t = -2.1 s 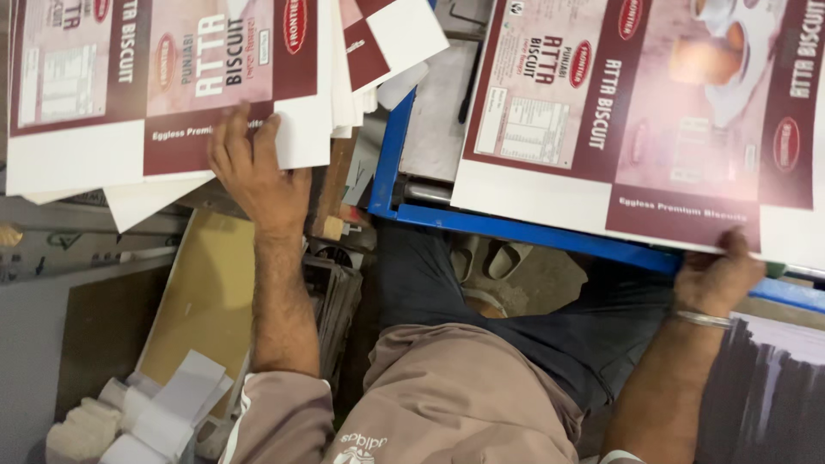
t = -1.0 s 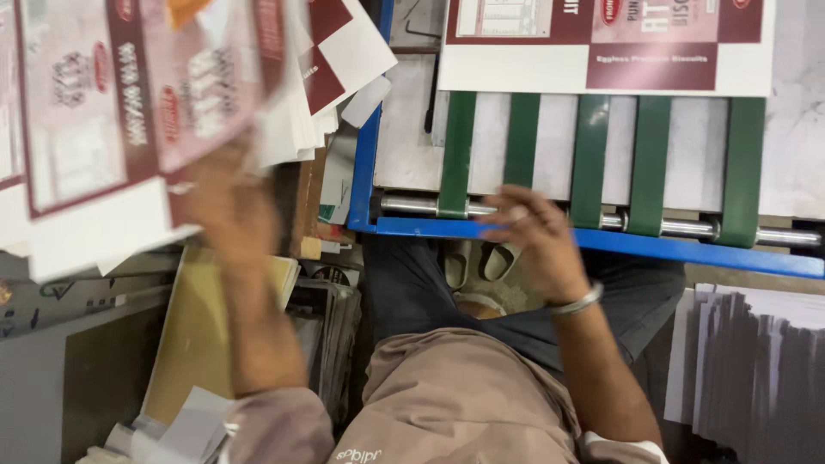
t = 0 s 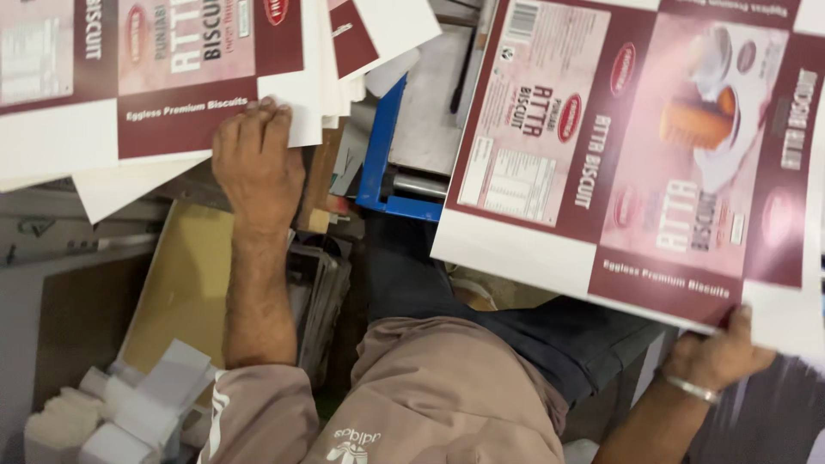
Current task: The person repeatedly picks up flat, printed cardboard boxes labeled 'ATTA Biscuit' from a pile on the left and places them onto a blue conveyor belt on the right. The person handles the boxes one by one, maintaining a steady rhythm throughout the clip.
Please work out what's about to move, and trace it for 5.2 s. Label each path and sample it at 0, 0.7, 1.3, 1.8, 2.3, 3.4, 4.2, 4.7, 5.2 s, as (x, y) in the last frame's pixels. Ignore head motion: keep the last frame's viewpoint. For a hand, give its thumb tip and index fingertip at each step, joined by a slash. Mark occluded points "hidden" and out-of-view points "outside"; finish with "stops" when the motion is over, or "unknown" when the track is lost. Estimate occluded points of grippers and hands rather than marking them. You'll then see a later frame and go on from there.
flat printed biscuit box: (644, 148) (652, 94) (646, 52) (646, 52) hidden hidden hidden hidden hidden
flat printed biscuit box: (155, 64) (155, 64) (155, 64) (220, 112) (548, 102) (640, 99) (626, 63) hidden hidden
flat printed biscuit box: hidden hidden hidden (143, 101) (143, 101) (143, 101) (310, 114) (577, 104) (633, 147)
left hand: (287, 132)/(286, 110) (286, 126)/(271, 107) (296, 130)/(262, 103) (335, 155)/(326, 117) (368, 159)/(335, 102) (301, 145)/(290, 115) (438, 209)/(435, 162) (341, 171)/(318, 125) (306, 130)/(279, 99)
right hand: (753, 306)/(761, 291) (732, 214)/(726, 211) (682, 169)/(660, 162) (545, 221)/(530, 192) (722, 211)/(734, 190) (750, 215)/(742, 205) (501, 224)/(491, 187) (737, 220)/(755, 198) (766, 316)/(782, 300)

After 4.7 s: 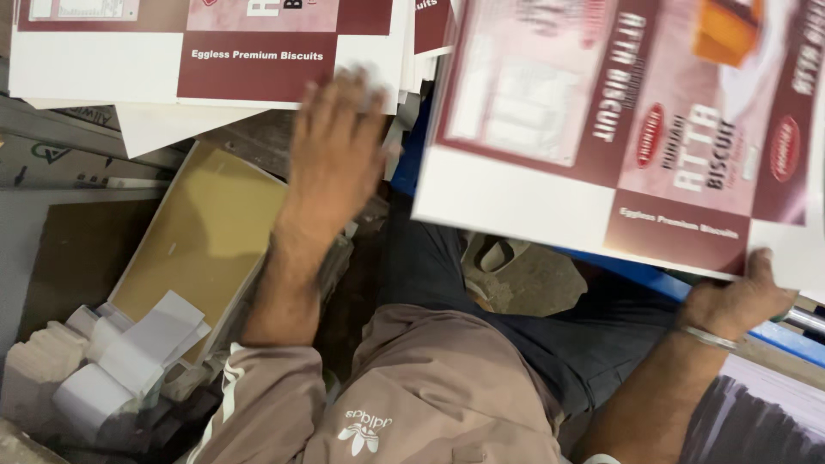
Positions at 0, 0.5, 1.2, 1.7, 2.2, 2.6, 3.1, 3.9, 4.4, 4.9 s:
flat printed biscuit box: (632, 116) (672, 167) (691, 123) (659, 87) (659, 87) hidden hidden hidden hidden hidden
flat printed biscuit box: (206, 39) (206, 39) (206, 39) (159, 60) (475, 94) (664, 119) (667, 163) (726, 120) (745, 73) (745, 73)
flat printed biscuit box: hidden hidden hidden (209, 46) (209, 46) (209, 46) (209, 46) (209, 46) outside (286, 26)
left hand: (394, 147)/(382, 96) (362, 99)/(344, 62) (352, 92)/(338, 58) (318, 61)/(312, 28) (500, 219)/(497, 151) (407, 90)/(382, 27) (381, 62)/(360, 41) (376, 90)/(359, 61) (347, 86)/(334, 48) (375, 131)/(387, 91)
right hand: (763, 252)/(784, 233) (771, 348)/(788, 335) (745, 269)/(735, 264) (643, 244)/(630, 226) (665, 201)/(665, 170) (800, 300)/(792, 287) (771, 337)/(789, 321) (735, 264)/(729, 255) (663, 264)/(652, 248) (588, 238)/(574, 213)

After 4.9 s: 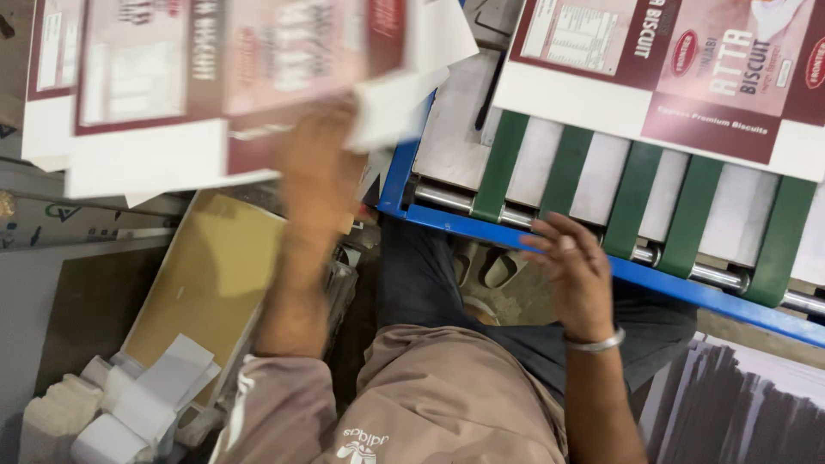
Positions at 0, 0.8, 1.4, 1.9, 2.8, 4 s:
flat printed biscuit box: (245, 71) (675, 126) (662, 165) (669, 110) (697, 56) hidden
flat printed biscuit box: (46, 77) (46, 77) (46, 77) (46, 77) (262, 53) (655, 164)
left hand: (348, 155)/(353, 117) (345, 118)/(331, 73) (340, 123)/(324, 96) (348, 125)/(314, 89) (356, 146)/(358, 106) (337, 137)/(322, 91)
right hand: (566, 241)/(553, 218) (782, 283)/(798, 271) (783, 321)/(795, 307) (757, 231)/(746, 232) (543, 226)/(527, 199) (764, 318)/(777, 305)

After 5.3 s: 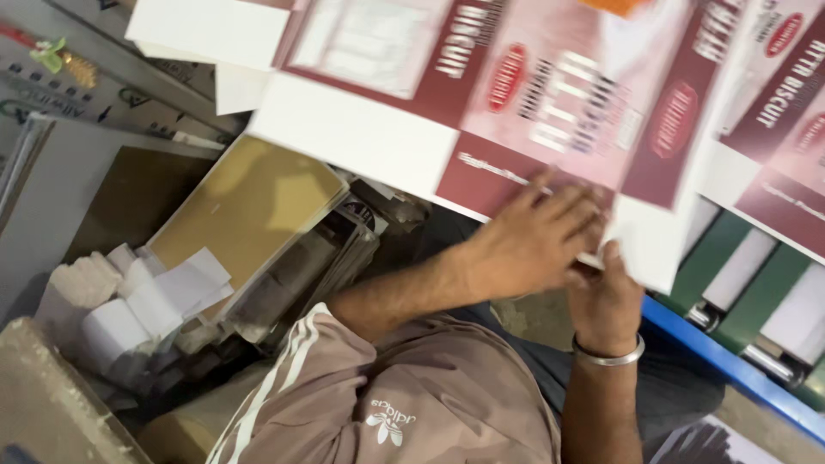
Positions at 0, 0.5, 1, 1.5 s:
flat printed biscuit box: (496, 97) (727, 168) (759, 232) (807, 216)
left hand: (572, 261)/(594, 198) (447, 117)/(457, 73) (433, 118)/(433, 85) (424, 102)/(418, 75)
right hand: (619, 246)/(613, 214) outside (799, 421)/(815, 411) (812, 397)/(824, 387)

